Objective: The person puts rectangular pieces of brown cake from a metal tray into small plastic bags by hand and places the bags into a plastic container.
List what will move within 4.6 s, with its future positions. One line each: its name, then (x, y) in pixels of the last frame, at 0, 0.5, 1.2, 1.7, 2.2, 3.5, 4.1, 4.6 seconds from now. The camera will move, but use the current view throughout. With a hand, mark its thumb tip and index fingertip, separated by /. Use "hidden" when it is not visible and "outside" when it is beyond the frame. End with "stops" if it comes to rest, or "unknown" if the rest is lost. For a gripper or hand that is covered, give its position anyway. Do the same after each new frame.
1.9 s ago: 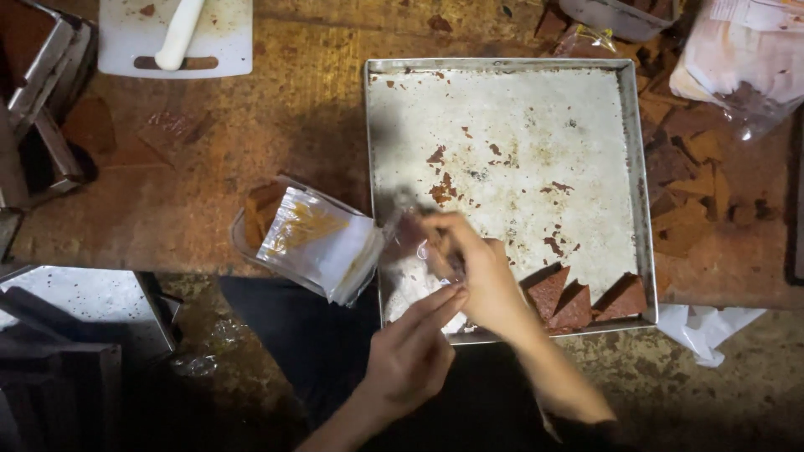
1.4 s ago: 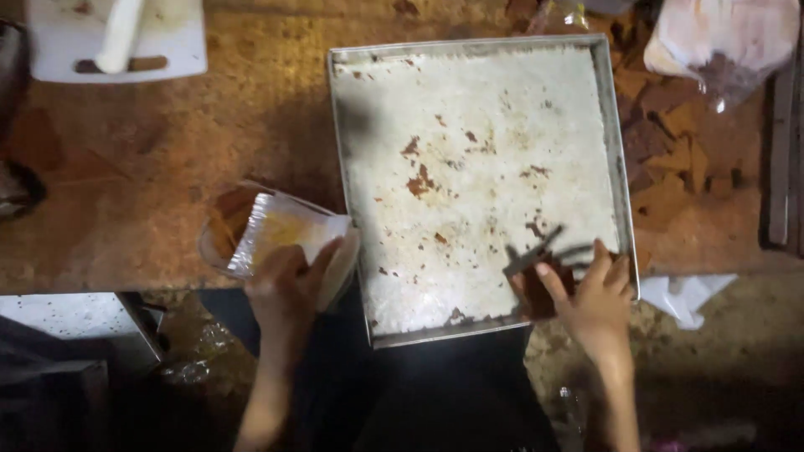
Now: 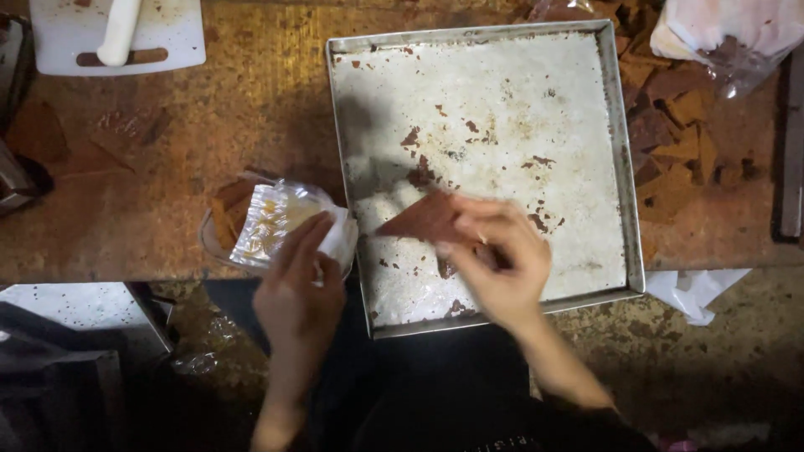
brown cake piece: (425, 221) (391, 244) hidden hidden hidden hidden hidden hidden
small clear plastic bag: (299, 223) (398, 250) hidden hidden hidden hidden hidden hidden
brown cake piece: (448, 261) (444, 253) (439, 245) (419, 267) (399, 284) hidden hidden hidden
small clear plastic bag: hidden hidden (287, 233) (286, 234) (406, 288) hidden hidden hidden
brown cake piece: hidden hidden hidden hidden hidden (453, 213) (426, 211) (357, 272)
small clear plastic bag: hidden hidden hidden hidden hidden (287, 236) (281, 230) (305, 225)
left hand: (326, 257)/(334, 225) (420, 311)/(429, 282) (309, 254)/(300, 249) (322, 259)/(334, 229) (431, 341)/(443, 303) (299, 249)/(296, 252) (320, 255)/(303, 229) (355, 268)/(353, 239)
right hand: (435, 244)/(451, 228) (437, 245)/(422, 203) (430, 268)/(456, 232) (417, 286)/(445, 266) (449, 265)/(426, 247) (474, 234)/(488, 215) (449, 241)/(464, 224) (364, 269)/(359, 269)

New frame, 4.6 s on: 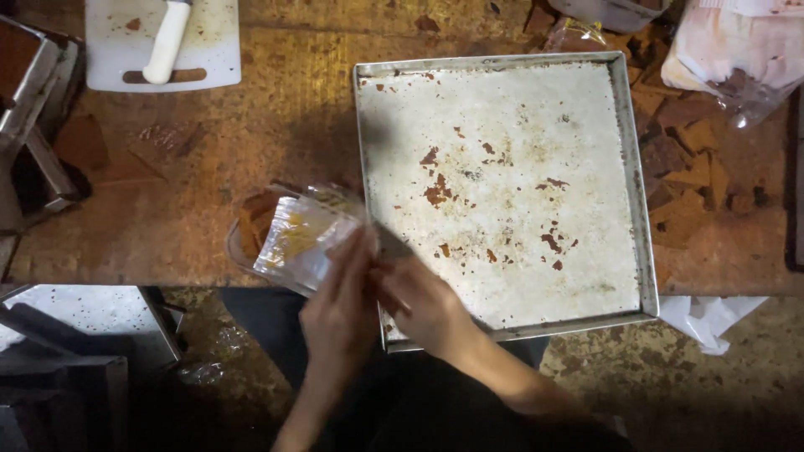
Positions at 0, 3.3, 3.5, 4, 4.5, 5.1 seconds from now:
metal tray full of brown cake: hidden (371, 138) (465, 185) (495, 214) (538, 196) (512, 206)
left hand: (374, 276)/(374, 248) (263, 306)/(226, 288) (374, 290)/(365, 270) (392, 289)/(387, 305) (329, 275)/(333, 272) (290, 302)/(277, 312)
right hand: (384, 277)/(379, 277) (467, 313)/(465, 287) (554, 357)/(566, 363) (537, 350)/(533, 344) (549, 330)/(544, 327) (505, 342)/(507, 364)

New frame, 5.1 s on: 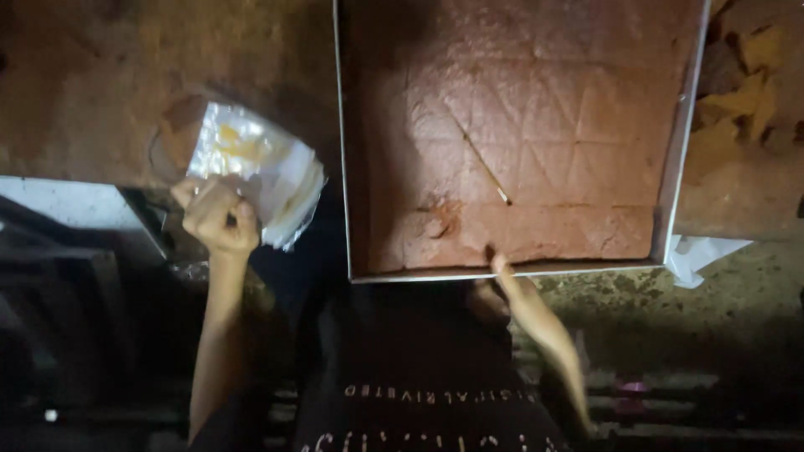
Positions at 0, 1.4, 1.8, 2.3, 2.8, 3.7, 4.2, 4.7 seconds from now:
metal tray full of brown cake: (515, 113) (521, 92) stops
brown cake piece: hidden (378, 222) (378, 222) (388, 197) (403, 191) hidden hidden hidden
small clear plastic bag: hidden (275, 156) (275, 156) (272, 154) (411, 204) hidden hidden hidden
brown cake piece: hidden hidden hidden hidden hidden (385, 213) (428, 146) (425, 138)
left hand: (248, 207)/(237, 216) (313, 183)/(301, 177) (298, 181)/(305, 181) (322, 191)/(341, 155) (423, 270)/(436, 244) (288, 184)/(292, 189) (309, 180)/(294, 200) (291, 189)/(306, 169)
right hand: (483, 266)/(482, 286) (366, 302)/(367, 268) (373, 294)/(367, 276) (407, 220)/(439, 194) (470, 198)/(446, 131) (387, 242)/(382, 212) (437, 170)/(452, 154) (458, 167)/(459, 154)

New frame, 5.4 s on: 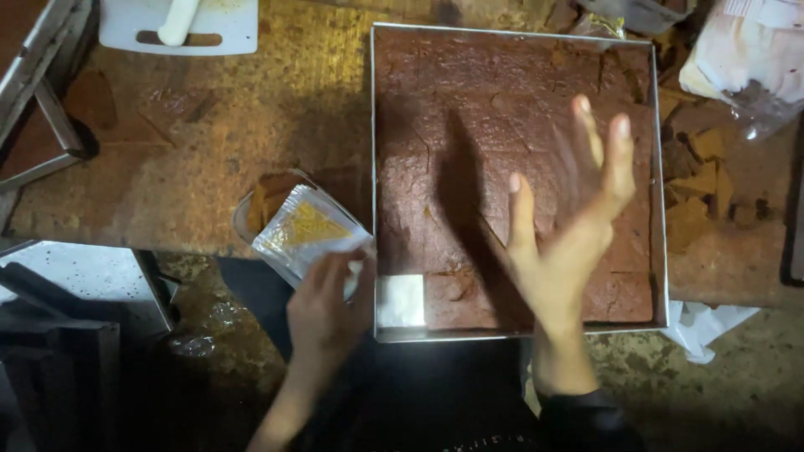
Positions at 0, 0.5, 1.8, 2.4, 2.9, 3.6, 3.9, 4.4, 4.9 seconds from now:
brown cake piece: hidden (398, 252) (504, 178) (504, 178) (504, 178) (508, 174) (488, 190) (453, 218) (375, 256)
brown cake piece: hidden hidden (404, 224) (474, 228) (383, 256) hidden hidden hidden hidden
small clear plastic bag: hidden hidden (308, 230) (309, 230) (363, 196) hidden hidden hidden hidden
small clear plastic bag: hidden hidden hidden hidden hidden (311, 230) (311, 230) (309, 230) (353, 203)
left hand: (373, 275)/(365, 266) (363, 268)/(347, 258) (329, 248)/(331, 244) (333, 254)/(347, 245) (380, 258)/(381, 229) (354, 266)/(350, 268) (354, 270)/(342, 262) (325, 266)/(324, 264) (363, 271)/(364, 243)
right hand: (502, 186)/(570, 137) (390, 276)/(387, 247) (397, 237)/(392, 219) (498, 236)/(491, 219) (406, 292)/(400, 271) (512, 179)/(539, 166) (484, 217)/(502, 192) (471, 234)/(482, 219) (389, 291)/(385, 268)

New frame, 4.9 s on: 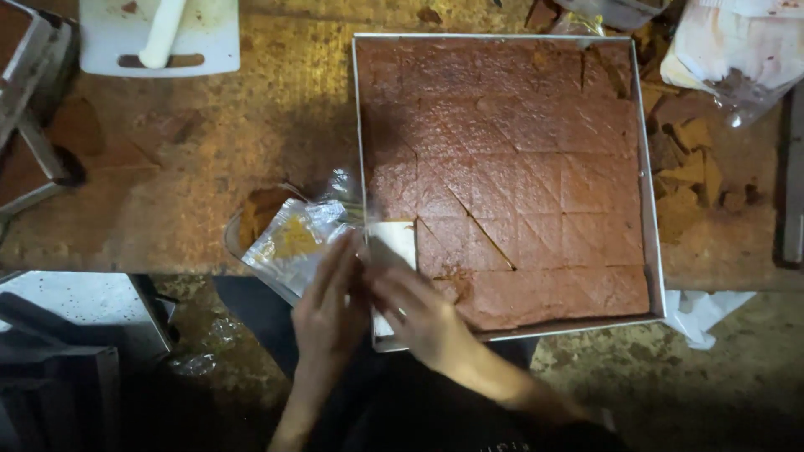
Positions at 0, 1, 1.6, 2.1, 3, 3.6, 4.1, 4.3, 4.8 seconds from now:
brown cake piece: (384, 201) (403, 173) (396, 240) (368, 252) hidden hidden hidden hidden hidden
small clear plastic bag: hidden (298, 242) (298, 242) (309, 229) hidden hidden hidden hidden hidden
brown cake piece: hidden hidden (395, 172) (395, 172) (393, 172) (363, 230) (368, 253) (386, 245) hidden
small clear plastic bag: hidden hidden hidden hidden (298, 244) (298, 244) (311, 206) (337, 189) outside
left hand: (356, 281)/(356, 254) (323, 274)/(317, 275) (320, 290)/(326, 281) (342, 263)/(352, 222) (354, 275)/(325, 300) (319, 280)/(333, 265) (344, 256)/(338, 211) (373, 251)/(376, 208) (362, 278)/(361, 258)
right hand: (383, 300)/(377, 278) (421, 171)/(437, 157) (436, 250)/(435, 223) (389, 284)/(389, 255) (393, 189)/(390, 162) (395, 252)/(398, 234) (397, 294)/(391, 267) (397, 272)/(394, 267) (470, 134)/(517, 52)

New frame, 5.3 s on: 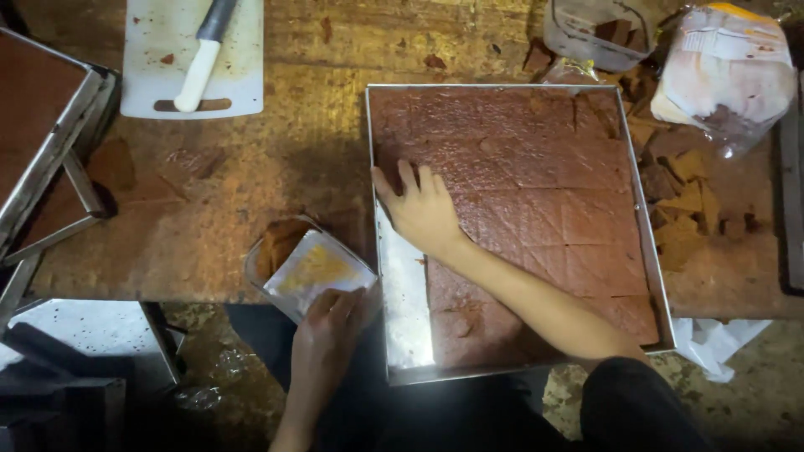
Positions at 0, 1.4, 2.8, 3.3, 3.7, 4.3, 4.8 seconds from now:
brown cake piece: (391, 176) (388, 255) hidden hidden hidden hidden hidden
small clear plastic bag: (318, 272) (352, 223) hidden hidden hidden hidden hidden
square brown cake piece: hidden (392, 113) (391, 117) (388, 123) (392, 117) (482, 167) (501, 217)
left hand: (368, 305)/(358, 297) (385, 293)/(385, 262) (325, 312)/(327, 316) (330, 310)/(324, 288) (334, 310)/(333, 311) (338, 310)/(347, 299) (325, 304)/(347, 279)
right hand: (396, 194)/(375, 170) (408, 279)/(401, 256) (371, 157)/(386, 88) (375, 151)/(371, 90) (364, 162)/(369, 89) (484, 203)/(495, 142) (499, 224)/(530, 196)

